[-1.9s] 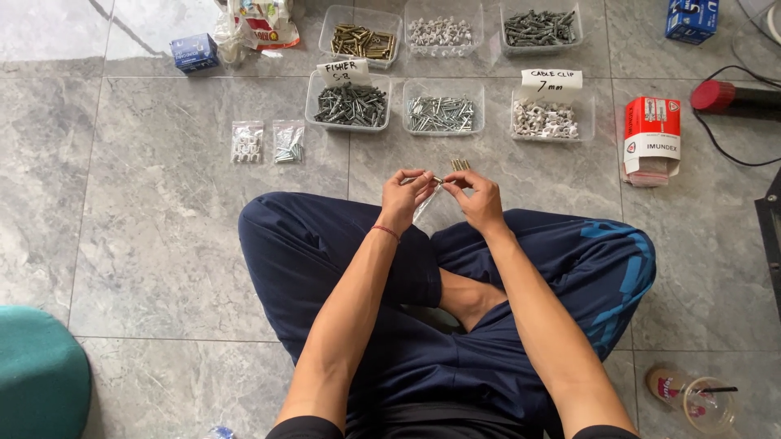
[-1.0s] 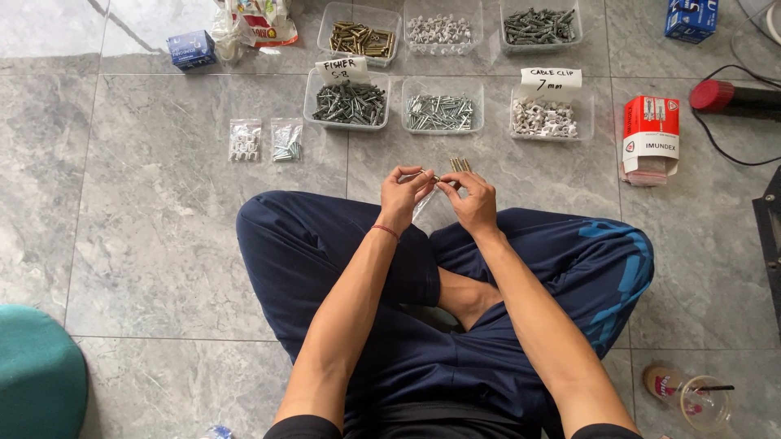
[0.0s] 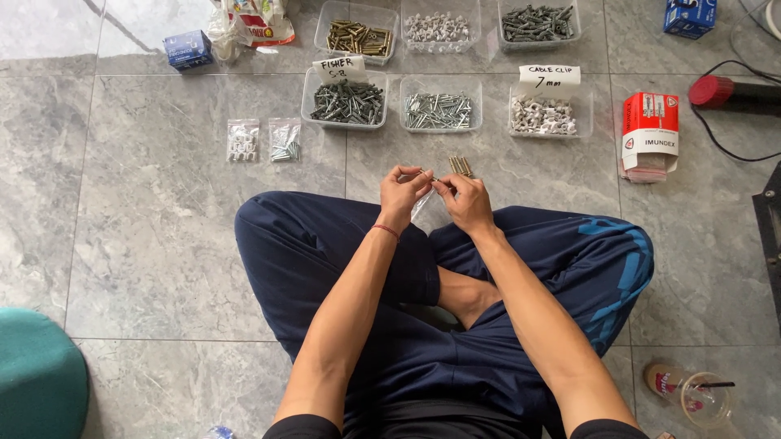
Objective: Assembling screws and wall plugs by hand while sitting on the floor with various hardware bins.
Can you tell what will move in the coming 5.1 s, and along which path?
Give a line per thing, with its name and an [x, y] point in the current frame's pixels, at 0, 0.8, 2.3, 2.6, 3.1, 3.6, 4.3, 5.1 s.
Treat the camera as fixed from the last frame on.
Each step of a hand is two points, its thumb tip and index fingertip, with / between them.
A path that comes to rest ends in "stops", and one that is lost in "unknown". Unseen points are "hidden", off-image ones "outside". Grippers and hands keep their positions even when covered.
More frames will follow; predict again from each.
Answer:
small clear zip bag: [421, 202] [421, 202] [425, 206] [425, 205] [423, 195] [416, 187] [421, 186] [431, 189]
brass anchor bolt: [439, 182] hidden [441, 186] [485, 167] [475, 171] [483, 175] [449, 174] [441, 183]
left hand: [431, 171]/[419, 170] [432, 173]/[420, 171] [436, 185]/[429, 179] [433, 187]/[430, 178] [418, 191]/[407, 185] [424, 181]/[423, 179] [438, 192]/[431, 181] [440, 188]/[437, 185]
right hand: [432, 182]/[440, 189] [432, 183]/[442, 195] [446, 187]/[446, 207] [490, 169]/[486, 188] [475, 173]/[488, 170] [480, 182]/[484, 176] [451, 175]/[452, 167] [442, 181]/[444, 173]

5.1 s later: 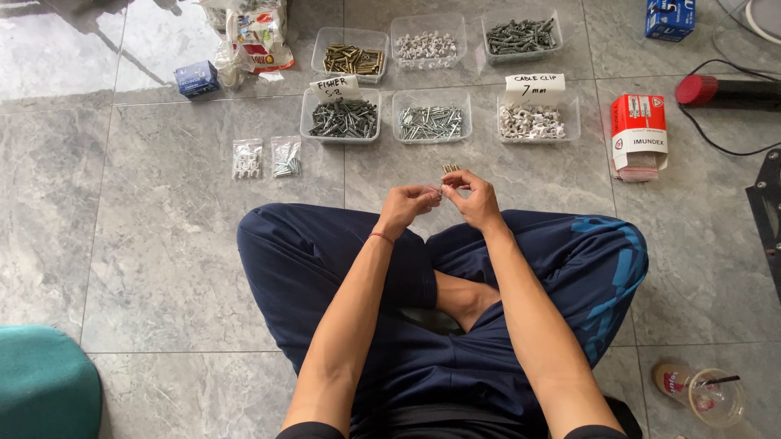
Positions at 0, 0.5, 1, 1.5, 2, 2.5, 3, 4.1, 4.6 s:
brass anchor bolt: [441, 189] [438, 195] [436, 201] [435, 204] [430, 199] [430, 203] [432, 207] [429, 207] hidden
brass anchor bolt: [458, 168] [458, 168] [458, 168] [460, 173] [461, 176] [474, 180] [440, 180] hidden hidden
left hand: [439, 195]/[437, 191] [430, 181]/[432, 182] [437, 189]/[437, 187] [437, 187]/[438, 185] [426, 176]/[432, 177] [440, 189]/[437, 186] [444, 196]/[440, 192] [433, 182]/[434, 183] [428, 174]/[431, 175]
right hand: [441, 187]/[443, 179] [440, 189]/[440, 184] [442, 184]/[444, 181] [447, 176]/[449, 168] [464, 183]/[467, 176] [475, 192]/[480, 190] [441, 184]/[442, 170] [435, 192]/[436, 184] [427, 203]/[429, 190]

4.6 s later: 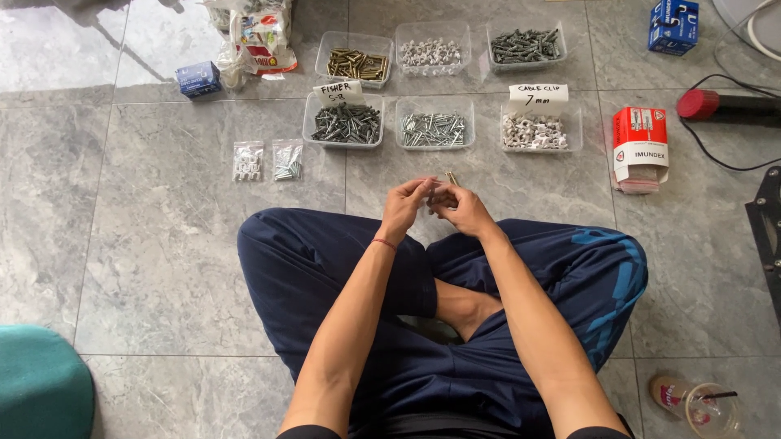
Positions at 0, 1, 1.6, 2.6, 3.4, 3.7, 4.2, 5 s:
brass anchor bolt: [454, 179] [454, 179] [465, 183] [442, 186] [440, 190] [440, 192] hidden hidden
left hand: [430, 179]/[434, 180] [436, 189]/[434, 187] [436, 185]/[436, 186] [442, 199]/[439, 195] [447, 204]/[440, 196] [446, 209]/[443, 193] [442, 199]/[440, 190] [431, 180]/[434, 178]
right hand: [429, 208]/[432, 196] [448, 182]/[442, 190] [465, 190]/[465, 182] [444, 184]/[444, 175] [442, 186]/[443, 181] [440, 187]/[441, 183] stops

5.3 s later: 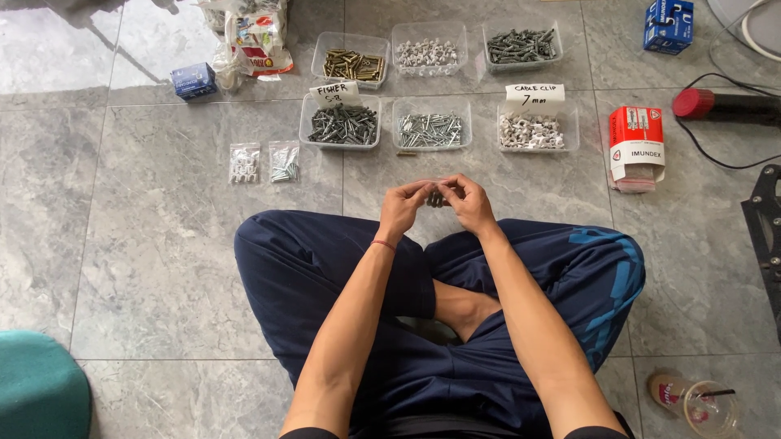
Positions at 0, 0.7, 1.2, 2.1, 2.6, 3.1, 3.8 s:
small clear zip bag: [434, 194] [433, 194] [418, 184] [424, 195] [431, 204] stops
brass anchor bolt: [405, 154] [405, 154] [405, 154] [456, 180] [447, 181] [447, 184] [439, 190]
left hand: [433, 185]/[431, 183] [434, 192]/[432, 191] [417, 182]/[417, 184] [429, 192]/[424, 196] [433, 202]/[432, 201] [431, 201]/[429, 197] [435, 198]/[435, 192]
right hand: [437, 187]/[439, 186] [437, 190]/[439, 186] [431, 175]/[428, 164] [461, 187]/[464, 185] [449, 178]/[447, 173] [448, 181]/[447, 175] [440, 189]/[443, 183]

